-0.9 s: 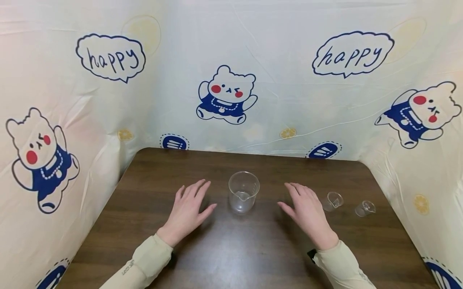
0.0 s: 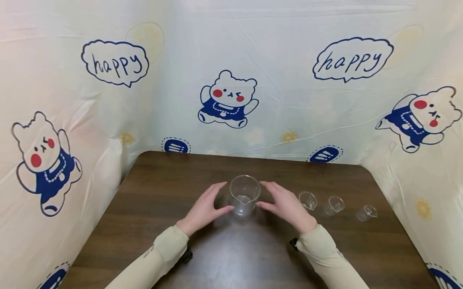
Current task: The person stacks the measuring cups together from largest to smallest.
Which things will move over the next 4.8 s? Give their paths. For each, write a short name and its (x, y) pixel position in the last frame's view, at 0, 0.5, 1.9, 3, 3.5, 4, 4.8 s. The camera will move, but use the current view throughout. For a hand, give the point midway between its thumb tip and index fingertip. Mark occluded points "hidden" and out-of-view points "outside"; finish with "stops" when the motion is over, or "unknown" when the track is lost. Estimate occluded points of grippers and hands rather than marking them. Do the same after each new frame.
largest clear measuring cup: (245, 195) (245, 195) (251, 209) (253, 219) stops
left hand: (223, 195) (230, 194) (238, 207) (240, 219) (241, 220) (242, 220) (247, 219)
right hand: (251, 194) (247, 195) (253, 207) (255, 219) stops

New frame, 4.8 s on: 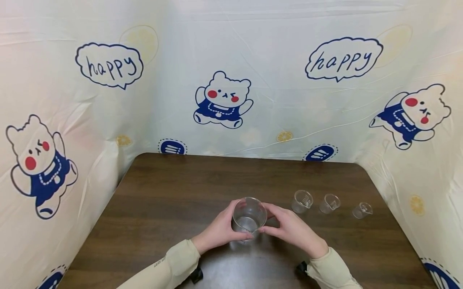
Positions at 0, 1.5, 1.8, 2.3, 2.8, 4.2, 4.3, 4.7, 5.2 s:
second-largest clear measuring cup: (302, 201) (302, 201) (302, 201) (299, 201) (299, 201) (288, 206) (286, 206) (277, 203) (264, 204)
right hand: (251, 218) (293, 203) (295, 202) (294, 201) (293, 200) (285, 206) (283, 206) (272, 202) (259, 204)

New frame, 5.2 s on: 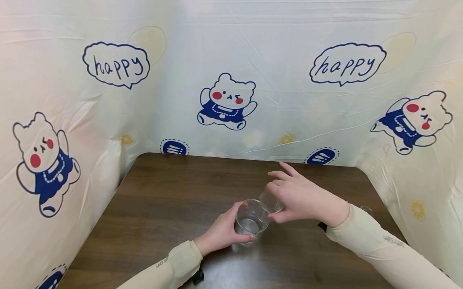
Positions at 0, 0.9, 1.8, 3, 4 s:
second-largest clear measuring cup: (270, 206) (253, 215) (251, 220) (249, 224) hidden
right hand: (263, 206) (248, 214) (243, 220) stops

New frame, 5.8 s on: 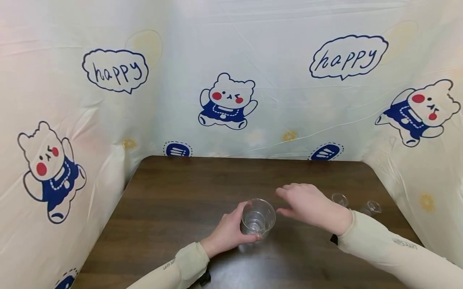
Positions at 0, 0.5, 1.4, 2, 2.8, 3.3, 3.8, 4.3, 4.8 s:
small clear measuring cup: (339, 201) (339, 201) (339, 201) (336, 203) (335, 202) (336, 204) (330, 203) (323, 202) (312, 202)
right hand: (273, 207) (296, 202) (325, 205) (332, 205) (332, 203) (331, 204) (324, 203) (317, 202) (307, 201)

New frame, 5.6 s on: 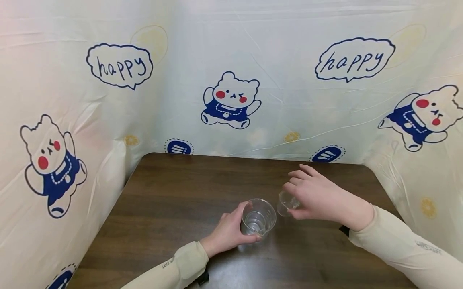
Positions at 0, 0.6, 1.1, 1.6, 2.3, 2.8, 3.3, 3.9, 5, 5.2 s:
small clear measuring cup: (288, 203) (266, 210) (259, 214) (256, 217) (255, 218) stops
right hand: (282, 202) (261, 208) (255, 214) (250, 217) (250, 218) (248, 221) (248, 221) (248, 220) (253, 214) (257, 212)

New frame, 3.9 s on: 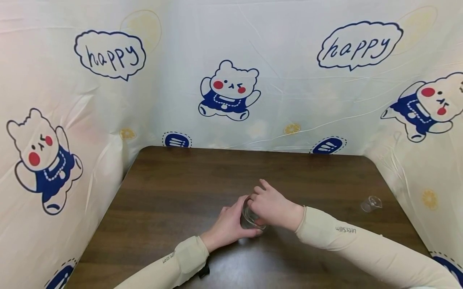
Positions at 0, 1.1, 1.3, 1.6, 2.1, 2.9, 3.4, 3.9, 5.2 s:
right hand: (247, 215) (252, 208) (257, 207) (262, 203) (276, 200) (300, 197) (317, 196) (331, 197) (366, 201)

